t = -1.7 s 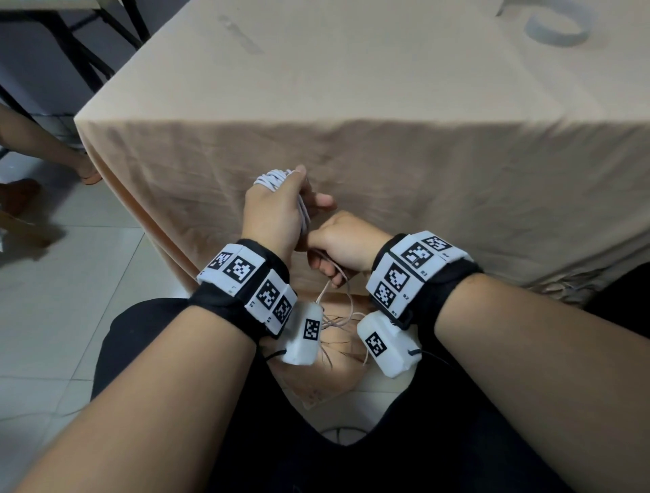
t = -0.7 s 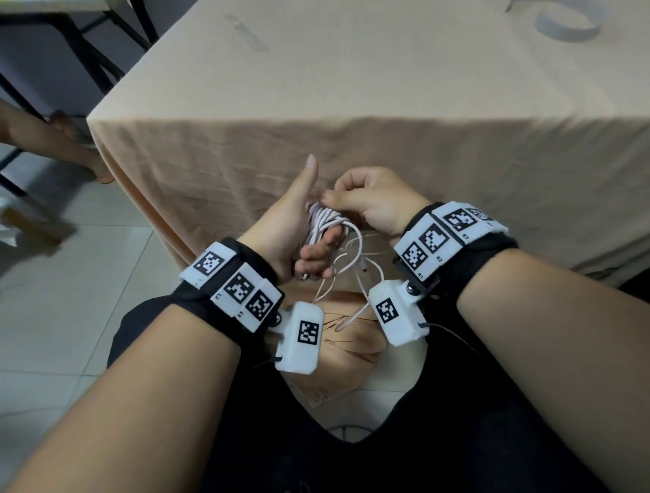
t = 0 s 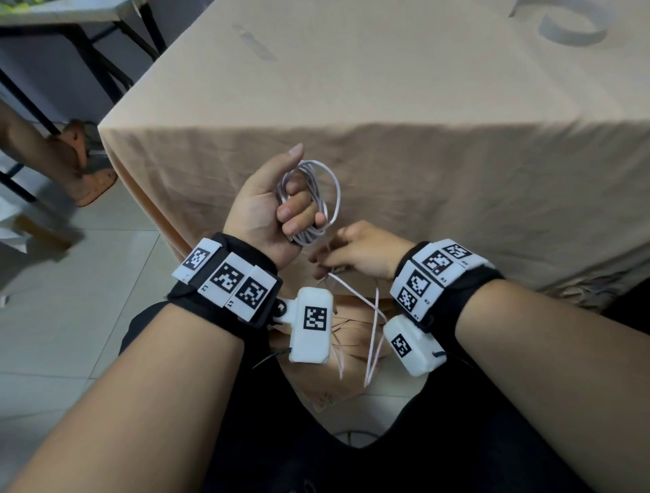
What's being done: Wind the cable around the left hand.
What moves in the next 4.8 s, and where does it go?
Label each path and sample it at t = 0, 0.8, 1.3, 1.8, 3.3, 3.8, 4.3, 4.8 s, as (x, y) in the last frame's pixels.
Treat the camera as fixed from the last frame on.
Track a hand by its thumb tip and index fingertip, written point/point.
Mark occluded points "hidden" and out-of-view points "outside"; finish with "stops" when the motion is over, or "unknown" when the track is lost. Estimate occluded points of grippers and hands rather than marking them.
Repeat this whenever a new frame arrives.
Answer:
white cable: (313, 193) (315, 184) (306, 213) (302, 215) (325, 227) (303, 246) (315, 250) (297, 222)
left hand: (300, 144)/(287, 192) (299, 126)/(287, 173) (289, 129)/(292, 172) (296, 165)/(303, 201) (316, 187)/(302, 221) (295, 191)/(300, 213) (315, 209)/(324, 219) (323, 215)/(325, 221)
right hand: (322, 258)/(315, 257) (309, 246)/(312, 233) (315, 224)/(314, 240) (309, 263)/(331, 271) (327, 209)/(316, 252) (324, 266)/(324, 278) (327, 289)/(324, 291) (325, 301)/(332, 303)

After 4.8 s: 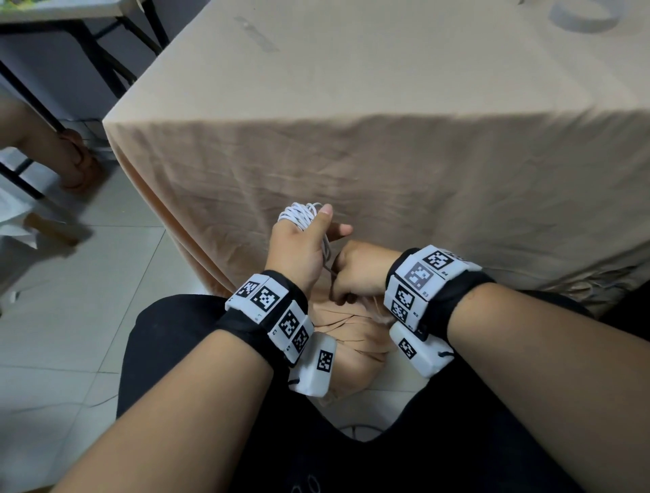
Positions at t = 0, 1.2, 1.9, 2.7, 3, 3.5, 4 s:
white cable: (302, 215) (318, 249) (320, 269) (297, 246) (301, 248) (312, 250) (298, 243)
left hand: (328, 208)/(329, 215) (333, 205)/(329, 261) (323, 266)/(308, 278) (332, 270)/(311, 272) (327, 269)/(312, 277) (339, 274)/(330, 283) (321, 263)/(315, 267)
right hand: (329, 295)/(337, 297) (331, 240)/(320, 230) (339, 254)/(329, 243) (326, 276)/(332, 274) (345, 278)/(337, 281) (359, 268)/(342, 281) (341, 270)/(320, 261)

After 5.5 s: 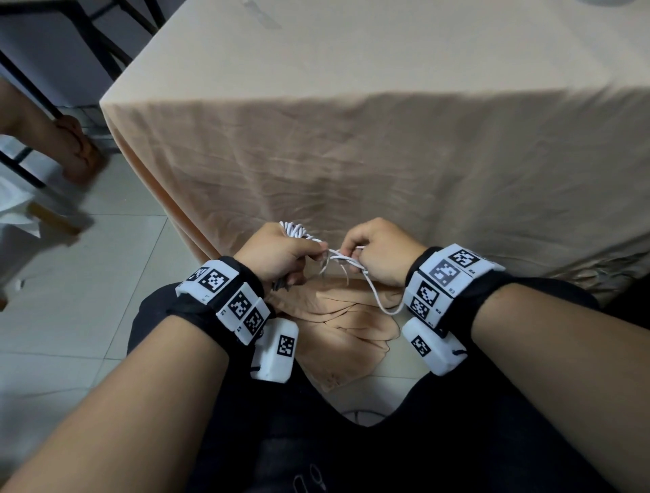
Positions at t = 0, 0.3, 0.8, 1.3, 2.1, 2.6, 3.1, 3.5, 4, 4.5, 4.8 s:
white cable: (299, 233) (295, 215) (301, 201) (313, 216) (304, 212) (282, 205) (302, 200) (288, 195) (279, 189) (280, 228) (279, 227)
left hand: (324, 245)/(315, 257) (320, 226)/(314, 243) (307, 203)/(301, 218) (317, 216)/(311, 226) (308, 212)/(303, 222) (272, 142)/(266, 160) (293, 177)/(286, 192) (279, 188)/(277, 196) (264, 172)/(255, 185) (310, 182)/(290, 200) (317, 190)/(303, 203)
right hand: (365, 257)/(344, 265) (368, 285)/(359, 281) (347, 277)/(344, 246) (328, 241)/(333, 238) (356, 242)/(356, 249) (382, 286)/(391, 298) (312, 228)/(313, 225) (367, 217)/(350, 219) (371, 230)/(361, 220) (314, 195)/(314, 207) (315, 184)/(312, 197)

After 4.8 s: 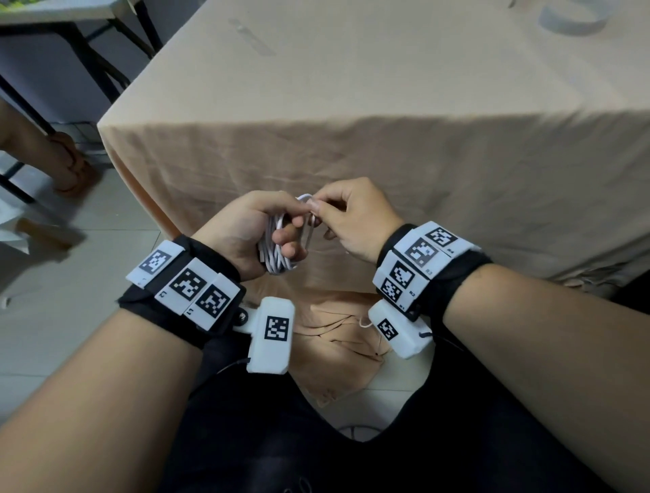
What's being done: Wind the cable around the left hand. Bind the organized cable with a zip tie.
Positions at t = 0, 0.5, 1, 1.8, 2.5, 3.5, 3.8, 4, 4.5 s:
white cable: (274, 244) (290, 234) (277, 199) (304, 217) (282, 223) (300, 212) (270, 208) (268, 201) (303, 228)
left hand: (311, 208)/(297, 221) (311, 179)/(310, 245) (262, 120)/(269, 159) (288, 146)/(317, 242) (254, 152)/(261, 190) (264, 147)/(306, 229) (214, 136)/(272, 183) (230, 139)/(281, 187) (283, 159)/(320, 251)
right hand: (309, 201)/(306, 214) (307, 188)/(326, 199) (310, 209)/(324, 238) (308, 187)/(326, 194) (311, 241)/(313, 263) (314, 186)/(329, 208) (320, 232)/(326, 253) (299, 248)/(326, 259) (308, 182)/(330, 197)

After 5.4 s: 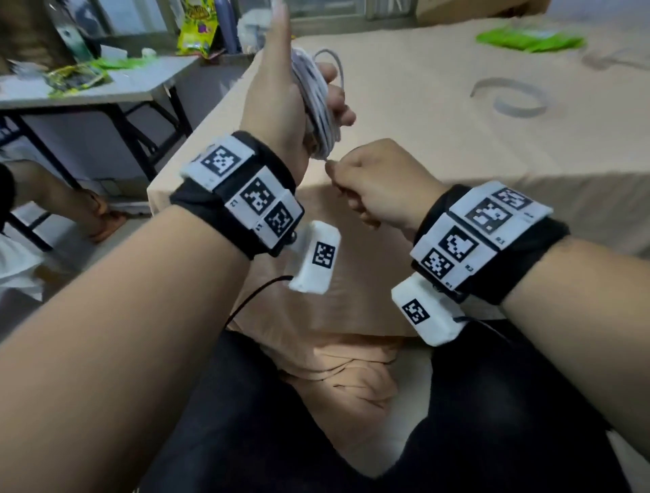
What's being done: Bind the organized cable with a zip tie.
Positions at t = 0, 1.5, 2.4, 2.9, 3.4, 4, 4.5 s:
white cable: (315, 102) (380, 65) (400, 70) (406, 71) (391, 87) (377, 69) (371, 71)
translucent grey tie strap: (523, 108) hidden hidden hidden (483, 57) (415, 46) (406, 52)
left hand: (287, 10)/(332, 75) outside/(398, 14) outside/(408, 30) (394, 12)/(398, 40) (381, 27)/(386, 55) (358, 2)/(368, 41) (362, 6)/(366, 42)
right hand: (329, 159)/(344, 192) outside/(397, 40) outside/(410, 34) (473, 70)/(483, 78) (463, 90)/(471, 98) (397, 73)/(382, 71) (390, 79)/(366, 49)

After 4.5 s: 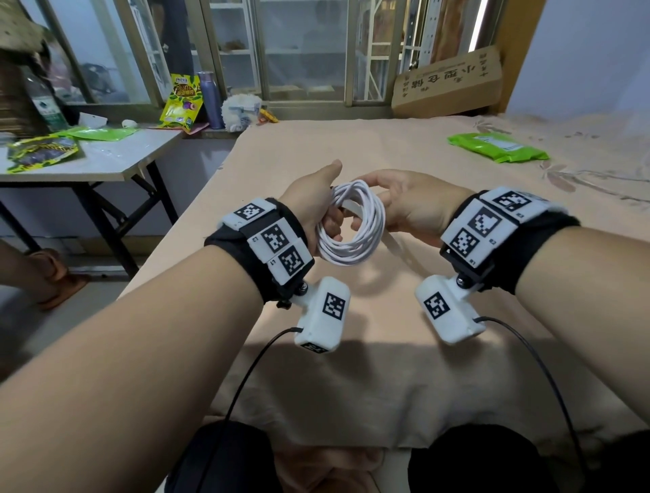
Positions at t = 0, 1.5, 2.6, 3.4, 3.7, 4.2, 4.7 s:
white cable: (352, 223) (337, 224) (333, 242) (323, 235) (320, 234) (322, 233) (314, 230)
translucent grey tie strap: (391, 242) hidden hidden (351, 198) (346, 218) (352, 218) (332, 193)
left hand: (342, 160)/(346, 199) (343, 165)/(339, 201) (340, 202)/(332, 211) (343, 209)/(341, 209) (346, 213)/(339, 210) (347, 216)/(341, 208) (323, 200)/(326, 209)
right hand: (371, 228)/(346, 197) (347, 194)/(343, 177) (336, 204)/(342, 196) (341, 185)/(347, 194) (343, 197)/(351, 196) (346, 201)/(339, 196) (329, 173)/(304, 225)

